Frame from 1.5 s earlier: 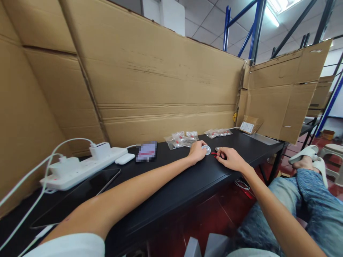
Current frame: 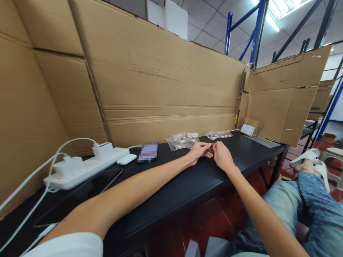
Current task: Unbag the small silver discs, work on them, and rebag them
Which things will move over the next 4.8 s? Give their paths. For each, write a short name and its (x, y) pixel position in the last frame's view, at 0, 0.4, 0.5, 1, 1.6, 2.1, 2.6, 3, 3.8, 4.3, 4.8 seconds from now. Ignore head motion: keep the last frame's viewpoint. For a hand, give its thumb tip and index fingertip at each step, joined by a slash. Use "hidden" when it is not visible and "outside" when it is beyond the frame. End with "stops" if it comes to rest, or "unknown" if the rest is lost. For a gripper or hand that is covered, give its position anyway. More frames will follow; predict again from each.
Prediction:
small silver disc: (211, 147) (211, 148) (211, 148) (210, 146) (213, 147) (214, 147) (218, 151) (217, 151) (216, 141) (212, 147) (213, 146)
left hand: (213, 144)/(213, 149) (212, 147)/(214, 149) (212, 149)/(214, 150) (210, 148)/(210, 148) (211, 153)/(212, 147) (210, 142)/(210, 144) (206, 145)/(206, 148) (208, 151)/(207, 151) (210, 146)/(210, 147) (212, 148)/(214, 150) (211, 151)/(216, 151)
right hand: (214, 148)/(213, 148) (215, 148)/(213, 148) (215, 148)/(213, 149) (212, 148)/(209, 148) (209, 151)/(210, 141) (210, 150)/(212, 142) (216, 151)/(217, 153) (219, 149)/(219, 149) (218, 145)/(216, 145) (216, 148)/(212, 149) (216, 148)/(214, 149)

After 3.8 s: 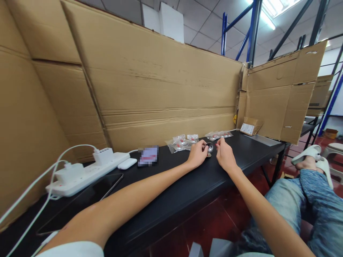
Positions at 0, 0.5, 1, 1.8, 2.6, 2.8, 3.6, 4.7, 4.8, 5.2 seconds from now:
small silver disc: (215, 142) (212, 147) (213, 147) (214, 149) (214, 148) (214, 149) (215, 149) hidden hidden (219, 150)
left hand: (209, 147)/(210, 148) (212, 149)/(214, 151) (211, 152)/(216, 151) (211, 149)/(212, 151) (213, 149)/(214, 151) (212, 149)/(213, 152) (213, 150)/(214, 152) (212, 148)/(212, 152) (213, 148)/(213, 152) (206, 148)/(207, 148)
right hand: (218, 146)/(215, 146) (215, 148)/(212, 149) (216, 148)/(214, 150) (214, 149)/(212, 150) (215, 150)/(214, 152) (215, 150)/(214, 152) (215, 151)/(214, 153) (214, 147)/(218, 149) (215, 148)/(218, 150) (218, 144)/(217, 147)

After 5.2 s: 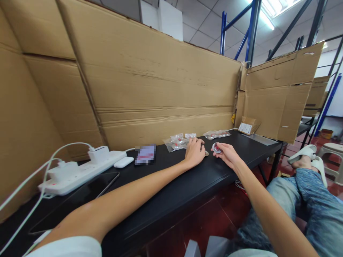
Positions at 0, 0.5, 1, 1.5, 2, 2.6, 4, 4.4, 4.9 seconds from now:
small silver disc: (217, 148) (211, 148) (207, 146) hidden hidden (207, 146) (213, 149) stops
left hand: (204, 146)/(205, 147) (208, 149)/(207, 148) (207, 143)/(209, 145) (207, 143)/(210, 145) (207, 144)/(209, 142) (207, 140)/(210, 143) (214, 146)/(215, 144) stops
right hand: (216, 142)/(214, 146) (213, 146)/(212, 143) (208, 151)/(207, 142) (207, 152)/(204, 146) (208, 149)/(206, 141) (209, 148)/(207, 141) (213, 146)/(215, 150) stops

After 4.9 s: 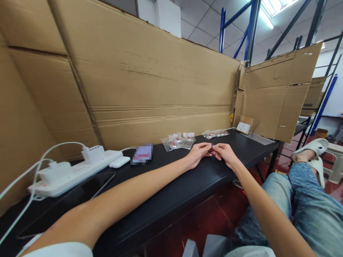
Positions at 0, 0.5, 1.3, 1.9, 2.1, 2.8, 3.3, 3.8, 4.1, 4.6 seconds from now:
left hand: (213, 146)/(213, 146) (213, 145)/(213, 147) (211, 144)/(213, 145) (211, 144)/(214, 145) (211, 145)/(214, 145) (212, 146)/(214, 149) (211, 144)/(213, 148) (212, 146)/(215, 151) (210, 142)/(213, 150) (205, 139)/(207, 147)

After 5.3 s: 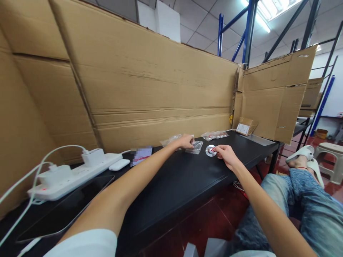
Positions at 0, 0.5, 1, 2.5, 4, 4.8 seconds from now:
small silver disc: (211, 151) (217, 144) (220, 143) (213, 150) (216, 158) (214, 156)
small red pin: (213, 150) (220, 144) hidden hidden (217, 154) (214, 153)
clear plastic zip bag: (194, 147) (213, 143) (213, 139) (213, 150) (215, 156) (213, 154)
left hand: (193, 147)/(192, 144) (214, 148)/(209, 149) (214, 140)/(211, 137) (217, 146)/(217, 143) (214, 142)/(213, 145) (213, 145)/(210, 142)
right hand: (213, 148)/(214, 152) (220, 143)/(220, 147) (222, 142)/(223, 145) (219, 142)/(216, 144) (220, 148)/(217, 148) (218, 146)/(219, 147)

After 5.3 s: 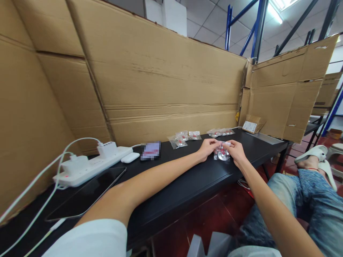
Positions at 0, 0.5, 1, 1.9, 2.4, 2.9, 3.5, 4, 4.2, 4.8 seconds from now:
small silver disc: (223, 153) (220, 152) (216, 146) (211, 133) stops
small red pin: (223, 151) (219, 151) (216, 146) hidden hidden hidden hidden hidden hidden hidden
clear plastic zip bag: (222, 151) (219, 151) (216, 145) (211, 133) stops
clear bag with silver and red parts: (195, 135) (195, 135) (195, 135) (195, 135) (195, 135) (200, 137) (211, 140) (212, 144) (212, 144) (217, 143)
left hand: (224, 142)/(222, 146) (220, 141)/(217, 147) (213, 140)/(213, 144) (206, 130)/(207, 130) (205, 130)/(204, 128) unknown
right hand: (221, 145)/(225, 144) (223, 143)/(225, 143) (229, 143)/(230, 142) (228, 143)/(228, 143) (228, 143)/(227, 143) (228, 144)/(227, 144) (227, 144)/(226, 144) (217, 151)/(215, 150) (216, 152)/(213, 146) (220, 143)/(220, 141)

